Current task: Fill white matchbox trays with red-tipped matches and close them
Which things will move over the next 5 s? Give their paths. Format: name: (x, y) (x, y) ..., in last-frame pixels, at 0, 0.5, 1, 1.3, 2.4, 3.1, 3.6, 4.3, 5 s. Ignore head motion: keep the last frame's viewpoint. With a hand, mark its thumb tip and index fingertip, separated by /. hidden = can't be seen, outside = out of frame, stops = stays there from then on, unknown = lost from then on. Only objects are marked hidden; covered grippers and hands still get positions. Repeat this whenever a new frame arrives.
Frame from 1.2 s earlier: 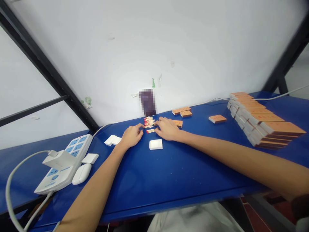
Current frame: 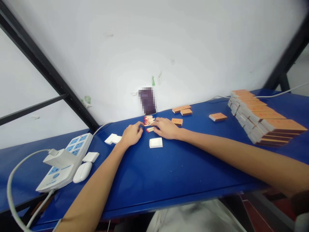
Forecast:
left hand: (141, 129)/(144, 126) (141, 129)/(145, 126) (141, 129)/(145, 125) (141, 129)/(145, 125) (147, 130)/(147, 130) (149, 130)/(147, 130) stops

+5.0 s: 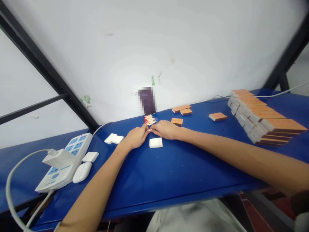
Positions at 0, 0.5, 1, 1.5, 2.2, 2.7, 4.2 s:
small bunch of red-tipped matches: (149, 131) (149, 130) (151, 130) (151, 130) (151, 129) (151, 129) (155, 141)
left hand: (150, 131)/(147, 132) (150, 131)/(147, 132) (150, 131)/(147, 132) (150, 131)/(147, 132) (151, 132)/(148, 131) (148, 132)/(148, 133) (154, 143)/(156, 146)
right hand: (151, 131)/(153, 132) (151, 131)/(153, 130) (152, 130)/(151, 128) (152, 130)/(152, 129) (152, 130)/(152, 129) (151, 129)/(152, 129) (159, 142)/(158, 146)

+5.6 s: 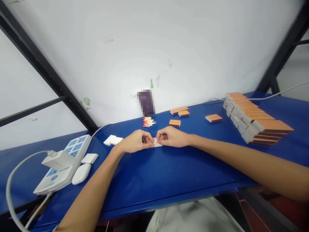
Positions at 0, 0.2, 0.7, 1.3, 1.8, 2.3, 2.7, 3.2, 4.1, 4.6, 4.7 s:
white matchbox tray: (156, 143) (155, 139) (154, 135) (154, 136) (154, 137) stops
left hand: (155, 146)/(154, 145) (155, 143)/(155, 141) (152, 140)/(152, 138) (153, 140)/(154, 138) (155, 142)/(155, 139) (151, 134)/(151, 131) (143, 131)/(143, 126) (144, 131)/(144, 128) (144, 131)/(145, 130) (144, 131)/(145, 128) (144, 131)/(146, 128)
right hand: (160, 143)/(159, 144) (160, 139)/(156, 138) (161, 138)/(159, 139) (160, 137)/(156, 135) (160, 137)/(157, 137) (155, 124)/(151, 122) (154, 126)/(153, 127) (154, 128)/(153, 129) (155, 124)/(153, 124) (154, 126)/(153, 128) (154, 126)/(152, 127)

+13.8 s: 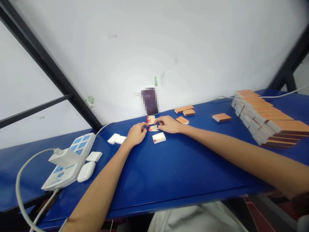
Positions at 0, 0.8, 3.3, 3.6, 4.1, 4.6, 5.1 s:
right hand: (159, 127)/(154, 126) (158, 128)/(154, 125) (158, 130)/(155, 133) stops

